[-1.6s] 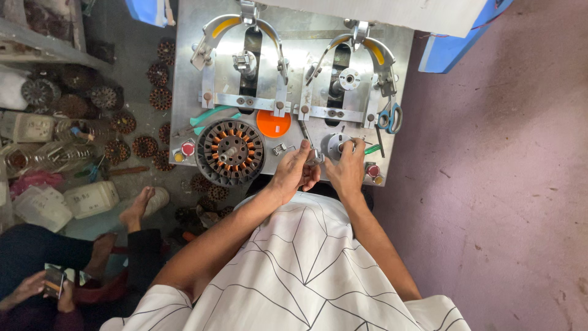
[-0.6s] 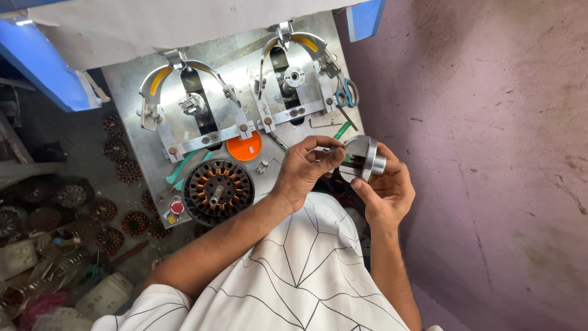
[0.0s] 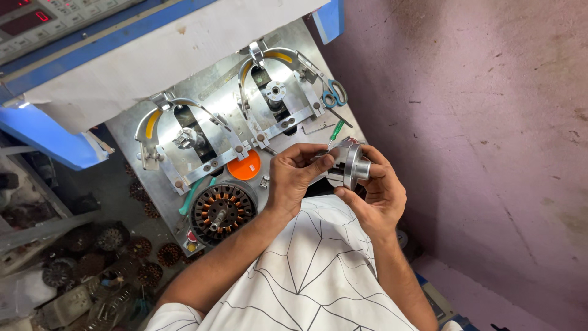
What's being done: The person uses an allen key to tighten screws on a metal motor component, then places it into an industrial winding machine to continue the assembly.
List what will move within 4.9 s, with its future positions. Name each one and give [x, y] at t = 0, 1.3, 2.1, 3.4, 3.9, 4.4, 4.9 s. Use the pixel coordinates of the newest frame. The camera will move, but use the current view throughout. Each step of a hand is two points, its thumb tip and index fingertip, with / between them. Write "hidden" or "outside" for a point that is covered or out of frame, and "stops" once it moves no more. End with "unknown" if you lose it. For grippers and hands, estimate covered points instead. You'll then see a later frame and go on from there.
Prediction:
round metal flanged hub: [348, 165] [304, 171] [301, 161] [316, 173] [317, 173] stops
small allen key: [316, 130] [316, 130] [339, 115] [338, 153] [335, 162] [353, 159] [341, 156]
left hand: [329, 160]/[326, 148] [293, 170]/[301, 151] [287, 163]/[301, 140] [304, 172]/[321, 152] stops
right hand: [337, 190]/[355, 169] [344, 173]/[354, 142] [347, 117]/[350, 110] [341, 173]/[338, 163] [340, 181]/[339, 175] [351, 185]/[347, 172] [354, 166]/[348, 151]

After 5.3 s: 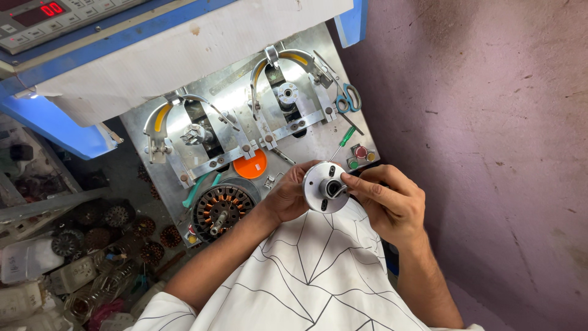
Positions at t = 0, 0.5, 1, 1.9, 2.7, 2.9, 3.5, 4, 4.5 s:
round metal flanged hub: [326, 188] [327, 182] [314, 167] [312, 156] [331, 163] [333, 168] [292, 189] [283, 191] [281, 180]
small allen key: [341, 190] [346, 182] [343, 158] hidden [289, 142] [289, 142] [289, 142] [317, 140] [297, 154]
left hand: [314, 183]/[336, 164] [315, 183]/[331, 163] [303, 168]/[308, 152] [308, 161]/[278, 118] [338, 175]/[308, 127] [341, 184]/[313, 136] [276, 170]/[299, 160] [264, 185]/[284, 166] [259, 179]/[278, 146]
right hand: [351, 187]/[347, 175] [351, 180]/[345, 168] [355, 162]/[354, 157] [326, 153]/[321, 146] [344, 168]/[328, 146] [347, 176]/[337, 148] [327, 189]/[329, 181] [319, 149]/[327, 147] [328, 165]/[325, 147]

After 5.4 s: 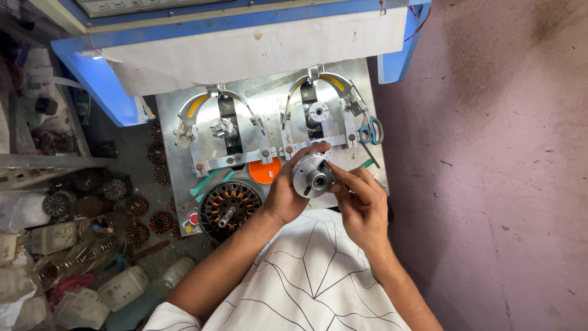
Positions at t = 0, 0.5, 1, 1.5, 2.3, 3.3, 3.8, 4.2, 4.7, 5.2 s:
round metal flanged hub: [313, 177] [322, 211] [315, 150] [307, 146] [312, 145] [327, 184] [332, 180] [326, 167] [323, 169] [320, 174]
small allen key: [327, 167] [328, 202] [318, 173] [324, 173] [319, 174] [337, 219] [342, 206] [337, 200] [356, 186] [341, 172]
left hand: [303, 157]/[321, 147] [322, 187]/[338, 197] [301, 133]/[322, 127] [293, 133]/[306, 123] [296, 128]/[313, 121] [322, 160]/[342, 167] [326, 154]/[342, 161] [317, 141]/[334, 145] [315, 141]/[334, 147] [317, 147]/[331, 152]
right hand: [337, 186]/[332, 166] [357, 211]/[336, 199] [335, 189]/[328, 171] [325, 185]/[323, 163] [332, 188]/[324, 164] [343, 214]/[339, 204] [342, 207]/[341, 202] [332, 206]/[333, 195] [354, 192]/[350, 178] [349, 177]/[342, 164]

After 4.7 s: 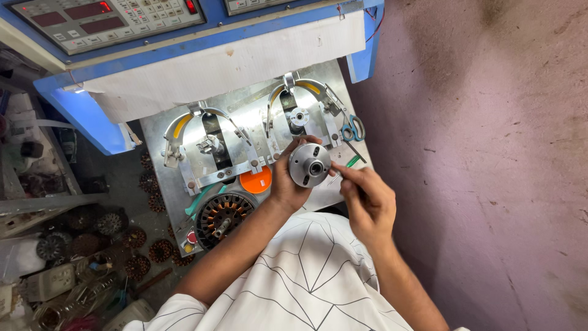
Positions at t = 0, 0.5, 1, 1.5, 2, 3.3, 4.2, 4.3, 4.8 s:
round metal flanged hub: [310, 165] [309, 171] [317, 168] [304, 174] [299, 170] [321, 167] [330, 173] [328, 173] [335, 171]
small allen key: [332, 168] [324, 160] [322, 184] [320, 206] [319, 162] hidden hidden hidden hidden
left hand: [298, 140]/[317, 143] [300, 145]/[315, 148] [310, 151]/[315, 145] [296, 157]/[300, 155] [294, 158]/[290, 159] [323, 181]/[308, 141] [325, 179]/[323, 170] [330, 183]/[324, 171] [348, 180]/[339, 157]
right hand: [342, 183]/[335, 169] [336, 169]/[326, 157] [334, 169]/[329, 160] [317, 187]/[316, 180] [321, 168]/[323, 161] [334, 168]/[325, 157] [334, 168]/[334, 163] [332, 166]/[333, 162] [381, 165]/[384, 159]

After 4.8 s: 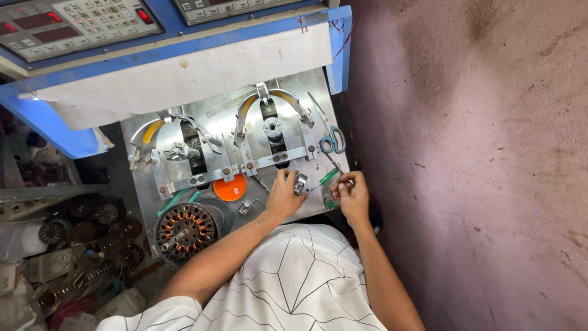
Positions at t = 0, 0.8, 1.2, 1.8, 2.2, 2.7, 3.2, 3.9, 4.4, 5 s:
round metal flanged hub: [299, 183] [302, 163] stops
left hand: [306, 196]/[297, 171] [233, 87]/[227, 87] [236, 73]/[233, 73] [239, 72]/[236, 72] [238, 70]/[234, 70] [238, 71]/[234, 71] stops
right hand: [340, 182]/[342, 177] [279, 77]/[278, 73] [255, 63]/[258, 57] [253, 65]/[258, 55] [237, 49]/[241, 36] [250, 52]/[254, 39] [247, 57]/[255, 45] [249, 57]/[256, 48] [252, 58]/[258, 50] [253, 60]/[258, 54]

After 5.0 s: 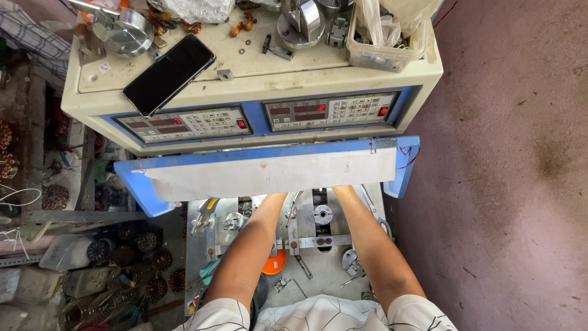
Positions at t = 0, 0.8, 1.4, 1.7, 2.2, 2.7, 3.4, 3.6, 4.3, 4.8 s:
left hand: [303, 164]/[299, 162] [304, 164]/[299, 162] [305, 164]/[300, 162] [305, 164]/[301, 162] [309, 165]/[304, 164] [301, 175]/[295, 174] [327, 285]/[329, 278] [332, 281]/[331, 272] [349, 279]/[347, 270] [352, 283]/[344, 265]
right hand: [321, 153]/[326, 148] [319, 154]/[324, 150] [320, 154]/[323, 151] [320, 154]/[323, 152] [322, 154]/[324, 153] [336, 166]/[338, 165] [337, 279]/[338, 275] [338, 281]/[338, 275] [375, 300]/[377, 295] [363, 292]/[368, 293]

